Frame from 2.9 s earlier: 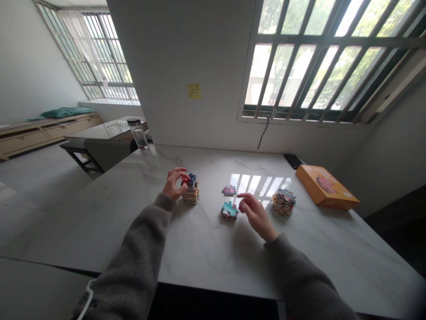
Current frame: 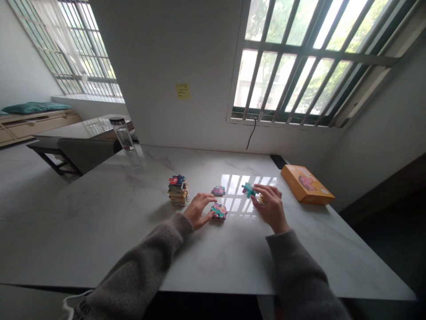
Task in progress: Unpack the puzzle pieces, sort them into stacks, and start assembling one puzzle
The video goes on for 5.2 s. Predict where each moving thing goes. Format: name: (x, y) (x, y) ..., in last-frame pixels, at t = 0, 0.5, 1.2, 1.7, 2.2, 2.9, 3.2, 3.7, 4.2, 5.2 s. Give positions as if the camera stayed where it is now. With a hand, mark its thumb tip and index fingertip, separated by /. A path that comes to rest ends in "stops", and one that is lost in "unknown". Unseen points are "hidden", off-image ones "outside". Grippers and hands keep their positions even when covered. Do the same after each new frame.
turquoise puzzle piece: (249, 190) (270, 193) (271, 193) (271, 193) hidden hidden hidden hidden hidden hidden
teal puzzle piece with pink stripe: (219, 210) (219, 210) (218, 210) (220, 209) (271, 189) stops
left hand: (213, 212)/(217, 202) (214, 216)/(216, 208) (215, 215)/(216, 207) (216, 214)/(216, 207) (214, 214)/(217, 206) (215, 216)/(217, 210) (215, 218)/(217, 211) (216, 216)/(214, 211) (215, 212)/(217, 207) (220, 216)/(219, 204)
right hand: (252, 197)/(251, 191) (274, 196)/(274, 192) (225, 217)/(222, 208) (227, 216)/(224, 205) (271, 195)/(273, 190) (251, 204)/(248, 198) (224, 219)/(220, 211) (224, 218)/(222, 208) (224, 216)/(224, 212) (224, 203)/(225, 208)

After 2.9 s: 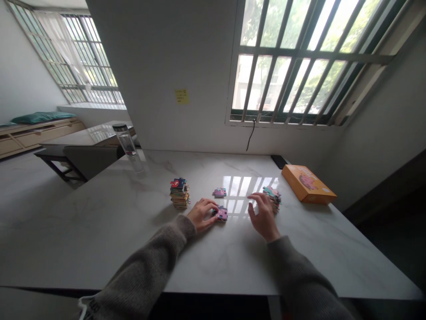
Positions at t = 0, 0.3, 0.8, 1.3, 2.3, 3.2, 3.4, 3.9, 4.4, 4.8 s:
pink and purple puzzle piece: (221, 212) (220, 212) (220, 212) (222, 209) (222, 205) (177, 179) stops
left hand: (216, 217)/(218, 212) (217, 219)/(218, 212) (217, 217)/(216, 212) (216, 213)/(218, 209) (221, 217)/(220, 205) (170, 186)/(174, 180) (172, 187)/(175, 183) (201, 205)/(205, 200) (215, 218)/(217, 213) (213, 215)/(213, 212)
right hand: (252, 204)/(248, 199) (226, 220)/(221, 212) (225, 220)/(223, 209) (225, 217)/(225, 213) (225, 205)/(225, 209) (227, 207)/(226, 202) (229, 207)/(227, 201) (229, 211)/(225, 209) (225, 219)/(223, 211) (226, 216)/(222, 205)

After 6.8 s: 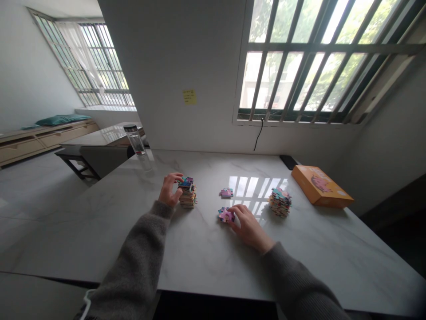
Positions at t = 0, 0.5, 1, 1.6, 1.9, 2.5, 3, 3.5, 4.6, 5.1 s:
pink puzzle piece: (226, 214) (228, 213) (235, 210) (236, 205) (279, 191) stops
blue patterned puzzle piece: hidden hidden (226, 214) (226, 214) (226, 214) (227, 214) (232, 209) (228, 208) (186, 177) (185, 180)
left hand: (180, 189)/(182, 183) (223, 219)/(226, 209) (230, 222)/(228, 210) (227, 219)/(224, 198) (225, 221)/(225, 208) (222, 220)/(224, 212) (225, 220)/(227, 212) (227, 218)/(223, 211) (182, 182)/(186, 179) (180, 186)/(184, 182)
right hand: (231, 221)/(227, 213) (235, 218)/(230, 206) (238, 206)/(238, 203) (241, 212)/(241, 203) (279, 196)/(281, 191) (269, 203)/(267, 198) (235, 206)/(237, 194) (230, 211)/(232, 195) (239, 208)/(235, 200) (237, 210)/(233, 203)

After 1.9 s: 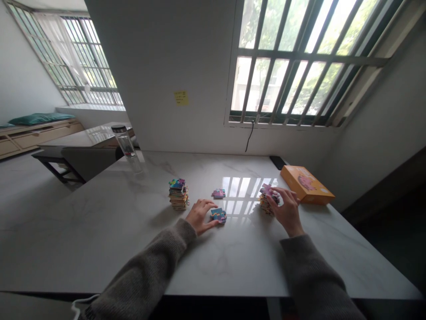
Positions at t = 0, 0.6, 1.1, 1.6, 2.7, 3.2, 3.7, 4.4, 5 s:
blue patterned puzzle piece: (218, 214) (219, 214) (223, 209) (219, 208) (177, 178) stops
navy puzzle piece with red patch: hidden hidden (218, 216) (218, 216) (218, 216) (218, 216) (218, 216) (222, 215) (224, 209)
left hand: (217, 221)/(217, 208) (214, 221)/(216, 213) (217, 220)/(219, 212) (219, 218)/(215, 212) (173, 184)/(178, 180) (171, 187)/(175, 183) (196, 201)/(200, 202) (217, 221)/(218, 216) (221, 219)/(222, 213)
right hand: (268, 195)/(270, 190) (259, 202)/(257, 197) (227, 206)/(229, 195) (222, 211)/(224, 196) (230, 208)/(226, 200) (229, 210)/(224, 203) (227, 220)/(221, 207) (229, 223)/(224, 211) (230, 208)/(228, 207)

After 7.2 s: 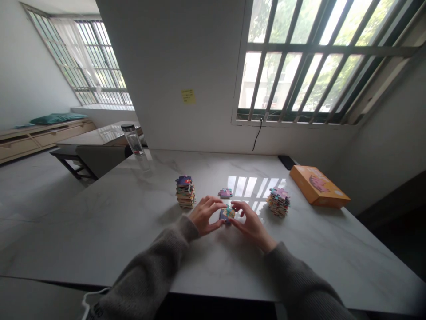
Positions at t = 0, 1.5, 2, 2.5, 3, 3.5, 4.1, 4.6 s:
yellow and teal puzzle piece: (228, 212) (198, 184) (184, 180) (184, 180) (184, 180) (184, 180) (184, 180) hidden
dark blue puzzle piece: (226, 220) (226, 220) (226, 220) (225, 216) (226, 216) (227, 211) (227, 211) (182, 175)
left hand: (221, 217)/(225, 208) (193, 191)/(195, 188) (178, 183)/(179, 181) (178, 185)/(180, 179) (220, 220)/(223, 210) (227, 221)/(225, 213) (225, 220)/(227, 212) (178, 181)/(181, 178)
right hand: (230, 219)/(231, 205) (244, 206)/(241, 201) (244, 206)/(241, 201) (231, 222)/(226, 212) (232, 224)/(227, 206) (234, 210)/(234, 200) (238, 208)/(237, 197) (243, 207)/(240, 197)

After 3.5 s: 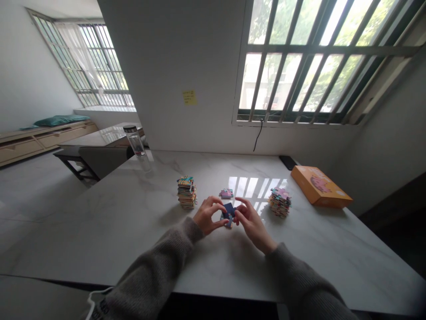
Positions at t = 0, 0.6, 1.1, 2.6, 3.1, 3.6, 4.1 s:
dark blue puzzle piece: (228, 211) (228, 211) (184, 175) (185, 179) (185, 179) (185, 179) hidden
blue and green puzzle piece: (227, 221) (227, 221) (227, 221) (229, 217) (230, 216) (229, 210) (185, 175)
left hand: (228, 221)/(226, 213) (226, 220)/(228, 212) (180, 181)/(182, 178) (225, 225)/(228, 210) (223, 214)/(226, 209) (227, 216)/(227, 209) (182, 180)/(185, 176)
right hand: (236, 210)/(235, 200) (239, 208)/(238, 198) (245, 207)/(241, 197) (231, 225)/(230, 206) (233, 213)/(234, 212) (234, 211)/(235, 216) (239, 209)/(236, 205)

